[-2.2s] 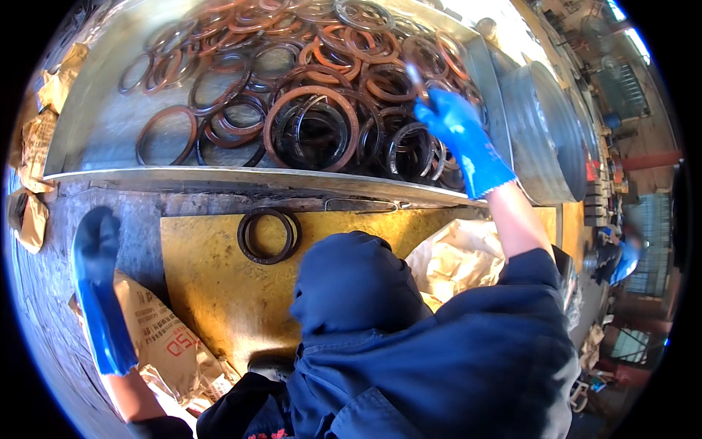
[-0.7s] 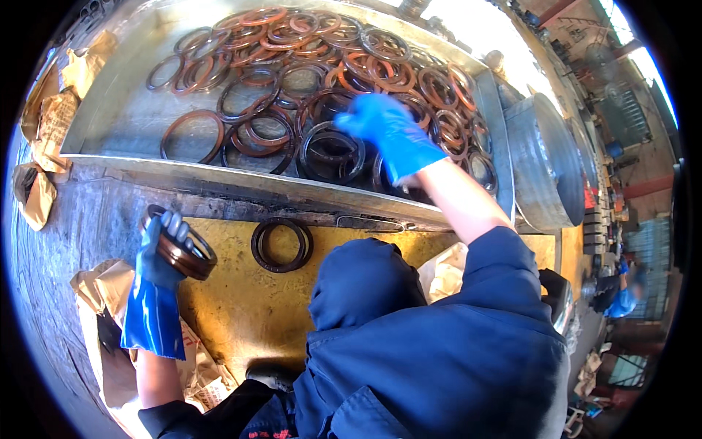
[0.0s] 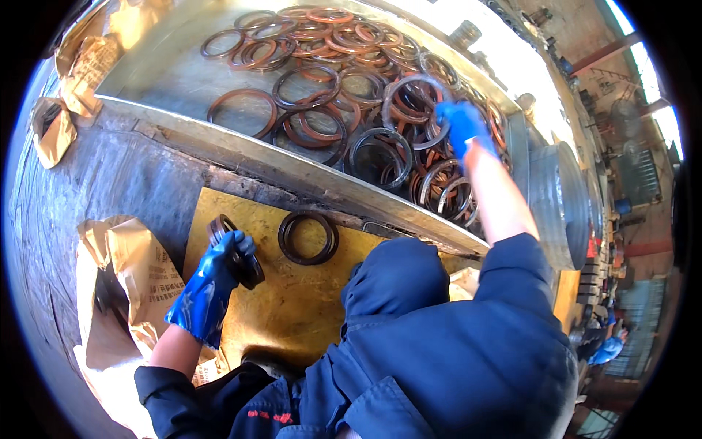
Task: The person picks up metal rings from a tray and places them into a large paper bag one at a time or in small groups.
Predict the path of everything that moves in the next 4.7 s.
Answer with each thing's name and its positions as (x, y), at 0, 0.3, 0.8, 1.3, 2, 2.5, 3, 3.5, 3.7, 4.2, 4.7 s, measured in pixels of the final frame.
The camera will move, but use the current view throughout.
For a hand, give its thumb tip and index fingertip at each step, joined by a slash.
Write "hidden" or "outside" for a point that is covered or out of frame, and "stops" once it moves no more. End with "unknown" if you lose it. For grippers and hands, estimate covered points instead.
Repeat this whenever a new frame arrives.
stack of large brown metal rings: (237, 251) (233, 233) (218, 261) (222, 216) (245, 215) (242, 216) (245, 214) (248, 209) (243, 216) (233, 227) (233, 227)
large reddish-brown metal ring: (241, 115) (241, 115) (241, 115) (241, 115) (241, 115) (241, 115) (247, 108) (275, 91) (252, 146) (239, 217) (238, 220)
large dark metal ring: (306, 86) (306, 86) (306, 86) (306, 86) (311, 126) (294, 106) (250, 107) (285, 86) (269, 135) hidden hidden
wide brown metal ring: (417, 112) (359, 76) (216, 180) (222, 210) hidden hidden hidden hidden hidden hidden hidden
left hand: (229, 232)/(237, 238) (223, 215)/(237, 215) (194, 230)/(217, 231) (220, 202)/(232, 202) (237, 205)/(239, 195) (229, 202)/(233, 197) (240, 199)/(242, 191) (251, 193)/(250, 189) (236, 201)/(236, 197) (208, 218)/(212, 210) (210, 214)/(216, 210)
right hand: (442, 110)/(438, 109) (380, 53)/(370, 51) (223, 188)/(229, 181) (249, 225)/(247, 216) (342, 145)/(335, 138) (312, 133)/(312, 125) (265, 127)/(260, 127) (270, 92)/(278, 85) (259, 142)/(264, 131) (230, 226)/(231, 217) (227, 229)/(230, 231)

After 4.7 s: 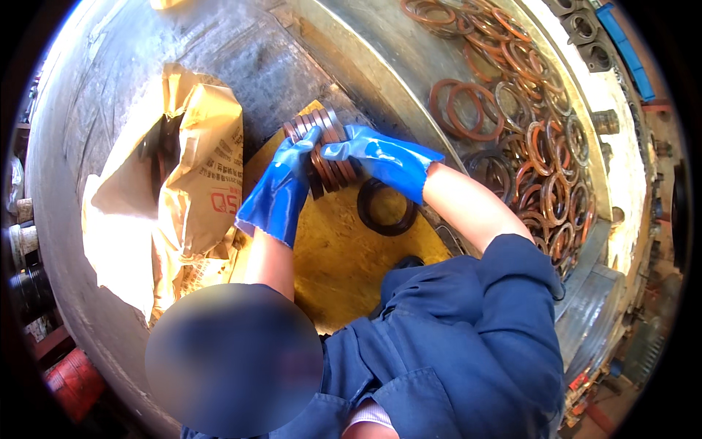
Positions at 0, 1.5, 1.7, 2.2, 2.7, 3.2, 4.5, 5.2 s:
stack of large brown metal rings: (322, 151) (318, 95) (311, 105) stops
left hand: (311, 126)/(318, 126) (292, 111)/(300, 122) (285, 108)/(290, 114) (279, 112)/(285, 115) (268, 120)/(270, 118) (280, 117)/(281, 115) (292, 111)/(290, 110) (283, 117)/(284, 123)
right hand: (323, 151)/(320, 154) (345, 135)/(340, 129) (425, 128)/(425, 118) (526, 234)/(537, 218) (536, 222)/(532, 217) (608, 220)/(605, 221) (445, 110)/(446, 112) (542, 144)/(548, 142)

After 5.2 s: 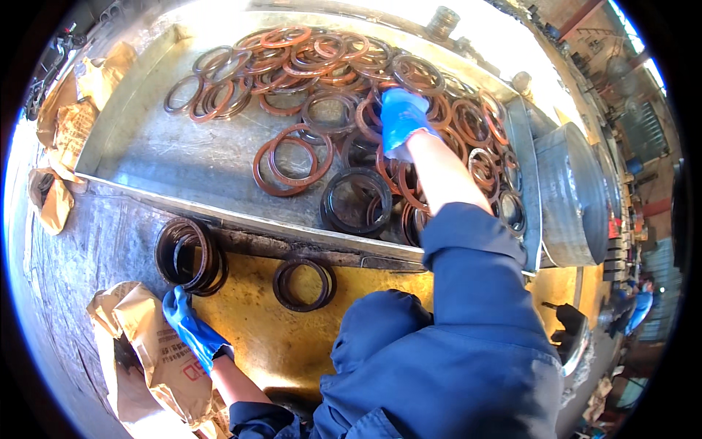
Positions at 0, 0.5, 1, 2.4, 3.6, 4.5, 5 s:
small bunch of dark brown rings: (382, 115) (442, 86) (371, 58) (169, 263) (183, 251) stops
bunch of reddish-brown metal rings: hidden hidden hidden hidden hidden (428, 152) (438, 123)
left hand: (178, 289)/(184, 292) (174, 287)/(180, 286) (169, 309)/(169, 308) (94, 349)/(80, 331) (127, 376)/(118, 337) (145, 345)/(146, 326) (152, 345)/(153, 327)
right hand: (384, 109)/(389, 100) (451, 89)/(451, 92) (375, 84)/(377, 78) (149, 300)/(164, 298) (191, 272)/(187, 257) (421, 175)/(424, 165) (440, 134)/(439, 133)

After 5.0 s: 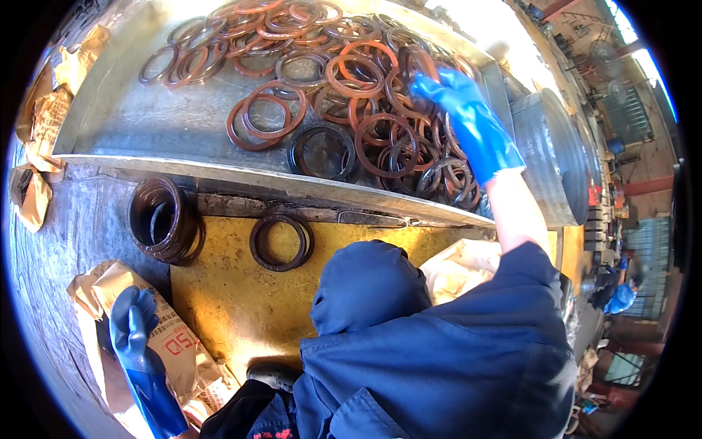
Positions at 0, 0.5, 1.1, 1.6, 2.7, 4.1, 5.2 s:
bunch of reddish-brown metal rings: (417, 75) (414, 91) (361, 69) (314, 54) (265, 78) (209, 311) (206, 303)
reddish-brown metal ring pair: (274, 110) (274, 110) (274, 110) (274, 110) (231, 91) (211, 321) (207, 307)
left hand: (130, 308)/(131, 290) (134, 312)/(134, 294) (147, 310)/(146, 289) (152, 318)/(149, 298) (161, 318)/(160, 298) (204, 314)/(216, 301) (191, 305)/(207, 296)
right hand: (419, 84)/(418, 85) (400, 107)/(404, 101) (350, 93)/(355, 85) (311, 76)/(316, 72) (254, 76)/(258, 74) (229, 311)/(221, 307) (222, 308)/(214, 306)

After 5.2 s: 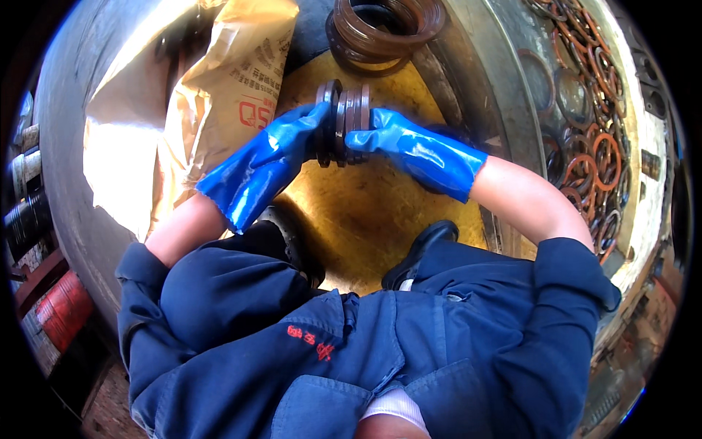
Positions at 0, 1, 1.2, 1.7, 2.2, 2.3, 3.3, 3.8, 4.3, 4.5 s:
large brown paper bag: (186, 110) (186, 110) (186, 110) (186, 110) (186, 110) (186, 110) (186, 110) (186, 110) (151, 132) (152, 98)
bunch of reddish-brown metal rings: (352, 124) (356, 129) (356, 129) (354, 129) (365, 126) (382, 119) (445, 111) stops
reddish-brown metal ring pair: (327, 123) (332, 130) (333, 129) (332, 129) (334, 128) (333, 126) (341, 127) outside (191, 57) hidden
left hand: (324, 105)/(341, 115) (341, 112)/(351, 112) (340, 111)/(350, 111) (336, 108)/(343, 109) (338, 110)/(344, 109) (338, 107)/(344, 106) (347, 115)/(347, 122) (127, 49)/(121, 45) (225, 141)/(218, 110) (224, 132)/(222, 108)
right hand: (346, 142)/(332, 129) (344, 147)/(332, 134) (347, 149)/(333, 134) (345, 146)/(326, 133) (352, 135)/(347, 133) (366, 133)/(363, 128) (337, 144)/(330, 134) (279, 43)/(283, 22) (153, 69)/(168, 69) (231, 96)/(232, 87)

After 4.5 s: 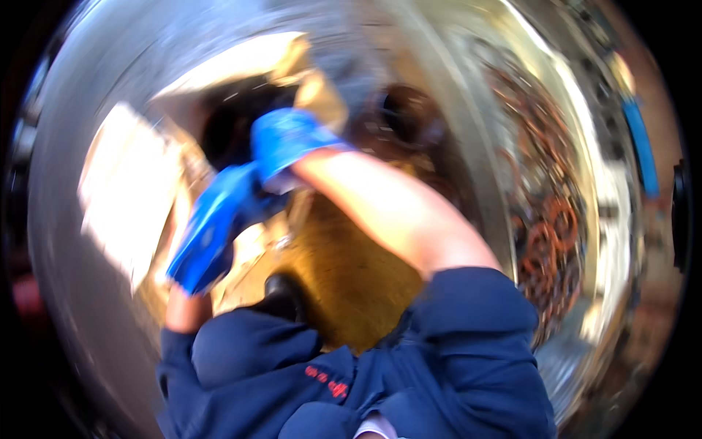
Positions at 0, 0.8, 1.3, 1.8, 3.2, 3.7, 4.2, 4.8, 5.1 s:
large brown paper bag: (214, 154) (238, 187) stops
bunch of black and red metal rings: hidden (525, 272) (550, 261) (540, 228) (527, 227) (466, 194) (342, 230) (349, 225) (350, 225)
left hand: (273, 206)/(270, 184) (296, 102)/(304, 94) (401, 242)/(399, 229) (402, 245)/(402, 231) (399, 264)/(401, 248) (398, 201)/(394, 203) (330, 211)/(346, 217) (328, 200)/(348, 206) (331, 203)/(348, 208)
right hand: (282, 175)/(282, 167) (540, 276)/(545, 269) (531, 264)/(534, 264) (523, 206)/(528, 209) (513, 253)/(515, 245) (473, 188)/(455, 182) (340, 247)/(329, 235) (348, 240)/(334, 230) (347, 240)/(334, 229)

